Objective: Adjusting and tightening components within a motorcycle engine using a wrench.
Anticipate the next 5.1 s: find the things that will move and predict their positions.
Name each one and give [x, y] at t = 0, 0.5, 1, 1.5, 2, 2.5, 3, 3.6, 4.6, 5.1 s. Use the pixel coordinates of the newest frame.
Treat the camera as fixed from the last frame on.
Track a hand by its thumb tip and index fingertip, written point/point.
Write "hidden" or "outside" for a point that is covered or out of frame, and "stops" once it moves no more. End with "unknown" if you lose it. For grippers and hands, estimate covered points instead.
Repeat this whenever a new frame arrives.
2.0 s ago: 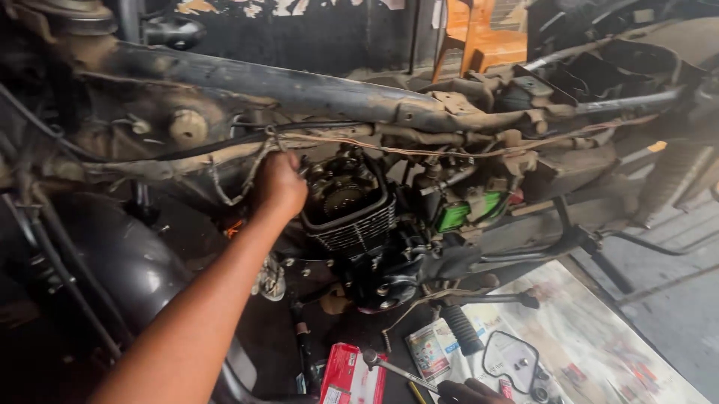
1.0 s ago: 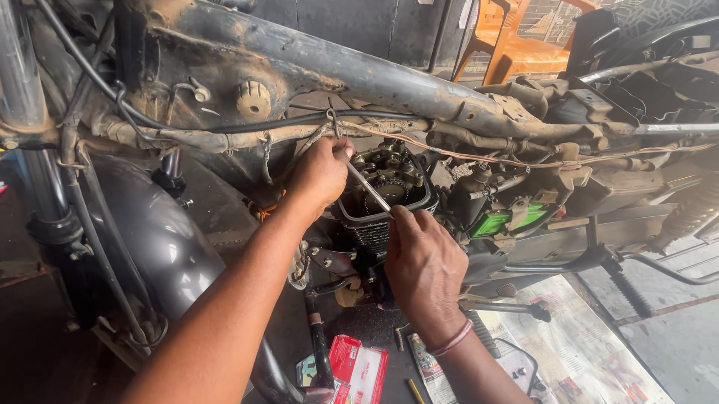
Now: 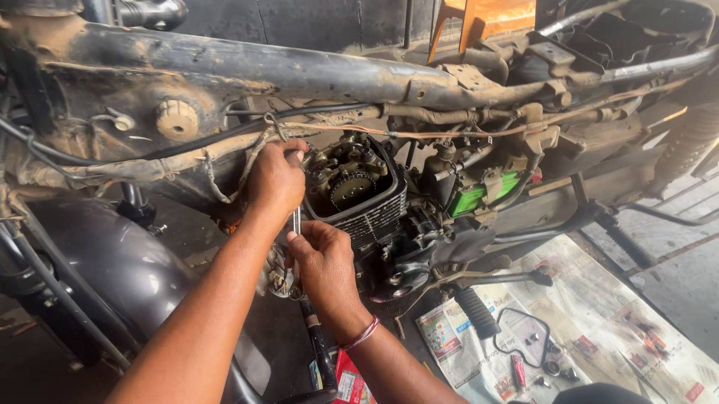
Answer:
silver socket wrench: [297, 220] [304, 216] [305, 216] [320, 204] [329, 214] [326, 207] [331, 206] [312, 213] [302, 226] [316, 219]
left hand: [301, 156]/[305, 153] [301, 155]/[307, 153] [320, 147]/[312, 150] [323, 148]/[318, 154] [323, 146]/[316, 151] [319, 144]/[313, 150] [313, 151]/[309, 153] [317, 149]/[312, 154] [317, 154]/[311, 158] [309, 153]/[305, 155]
right hand: [292, 235]/[286, 237] [301, 229]/[297, 233] [301, 224]/[304, 216] [318, 210]/[310, 206] [341, 208]/[322, 222] [331, 204]/[329, 223] [338, 201]/[342, 221] [307, 214]/[301, 230] [299, 226]/[283, 228] [317, 222]/[303, 217]

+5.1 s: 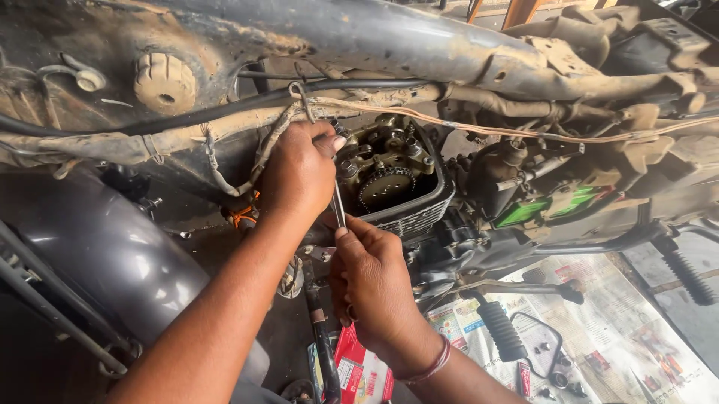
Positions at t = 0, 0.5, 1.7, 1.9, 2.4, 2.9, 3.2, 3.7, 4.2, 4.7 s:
silver socket wrench: [340, 220] [344, 213] [347, 211] [348, 212] [347, 213] [346, 213] [346, 213] [322, 216] [331, 211] [358, 198]
left hand: [340, 134]/[334, 135] [342, 136]/[335, 130] [341, 127]/[319, 128] [344, 124]/[325, 127] [335, 133]/[328, 130] [329, 136]/[332, 126] [331, 135]/[338, 127] [331, 140]/[339, 131] [335, 136]/[344, 127] [335, 133]/[342, 126]
right hand: [342, 229]/[324, 216] [345, 223]/[321, 214] [350, 222]/[329, 213] [350, 222]/[329, 215] [350, 222]/[330, 217] [351, 222]/[328, 220] [350, 221]/[328, 219] [316, 232]/[300, 233] [325, 229]/[313, 237] [364, 205]/[351, 204]

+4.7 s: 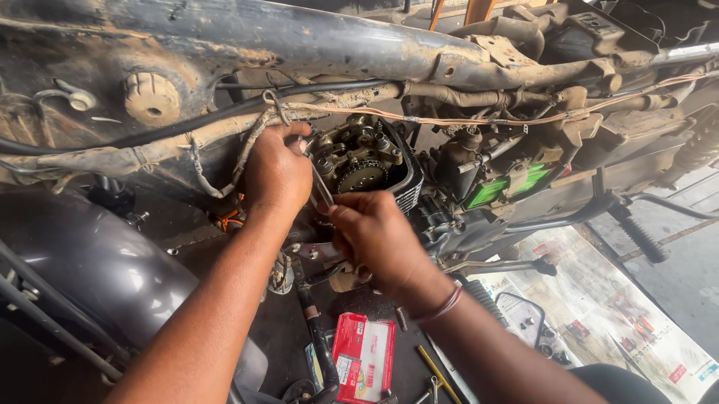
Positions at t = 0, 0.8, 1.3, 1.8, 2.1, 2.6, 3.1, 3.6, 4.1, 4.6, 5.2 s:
silver socket wrench: [328, 201] [312, 207] [336, 268] [415, 331] [420, 328] [422, 327] [422, 329] [422, 328] [422, 328] [328, 247] [306, 201]
left hand: [301, 143]/[308, 136] [303, 141]/[308, 130] [296, 130]/[297, 152] [303, 158]/[288, 149] [307, 156]/[299, 164] [305, 158]/[301, 166] [301, 158]/[297, 158] [301, 161]/[301, 164] [306, 157]/[302, 161] [299, 123]/[305, 148] [301, 130]/[304, 132]
right hand: [333, 205]/[322, 206] [321, 209]/[306, 222] [351, 291]/[326, 295] [433, 351]/[418, 346] [436, 346]/[424, 344] [435, 342]/[425, 341] [436, 346]/[425, 345] [436, 346]/[426, 343] [433, 346]/[425, 343] [336, 262]/[316, 268] [310, 208]/[293, 211]

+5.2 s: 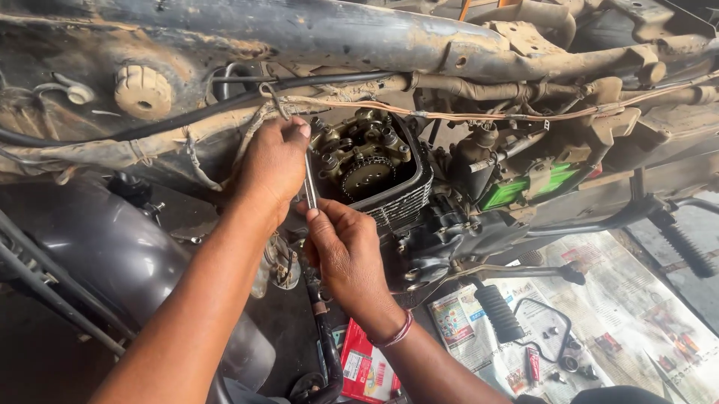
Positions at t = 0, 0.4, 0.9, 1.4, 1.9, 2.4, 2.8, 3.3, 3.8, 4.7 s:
silver socket wrench: [311, 200] [311, 203] [302, 212] [303, 211] [306, 206] [298, 211] [302, 222] [299, 221] [303, 218] [319, 216]
left hand: [310, 124]/[313, 125] [308, 132]/[308, 134] [304, 128]/[307, 120] [302, 130]/[305, 122] [305, 131]/[307, 124] [309, 133]/[307, 130] [310, 135]/[307, 129] stops
right hand: [311, 210]/[295, 210] [309, 212]/[295, 212] [293, 221]/[291, 212] [296, 223]/[295, 204] [299, 215]/[287, 204] [289, 212]/[273, 221] [289, 234]/[283, 222] [289, 233]/[285, 241] [296, 230]/[284, 216] [313, 228]/[300, 213]

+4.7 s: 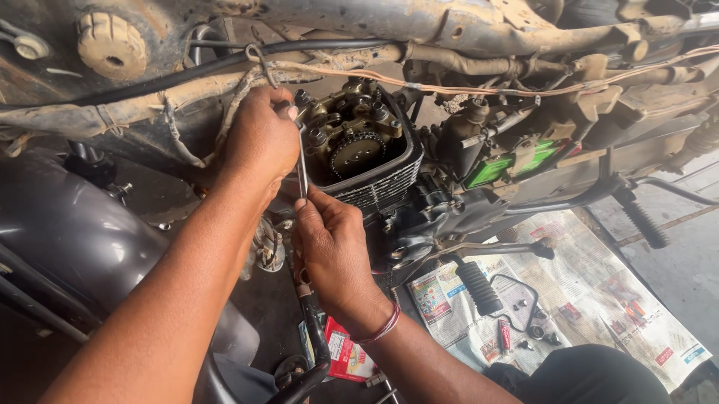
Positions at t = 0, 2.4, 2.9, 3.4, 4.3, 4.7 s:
silver socket wrench: [303, 190] hidden hidden hidden [434, 272] [434, 277]
right hand: [299, 201]/[284, 186] [463, 182]/[454, 177] [545, 202]/[531, 200] [416, 143]/[404, 149] [444, 284]/[437, 298] [443, 291]/[438, 302]

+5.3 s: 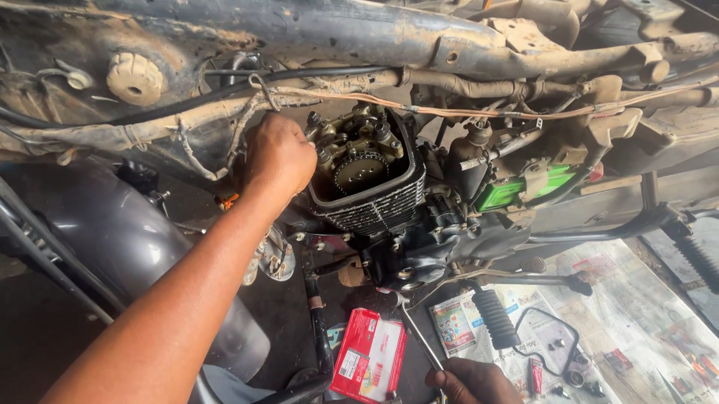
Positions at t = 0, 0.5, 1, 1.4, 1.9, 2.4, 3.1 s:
left hand: [300, 142]/[300, 145] [303, 152]/[302, 161] [296, 151]/[306, 148] [301, 144]/[316, 139] [300, 146]/[313, 144] stops

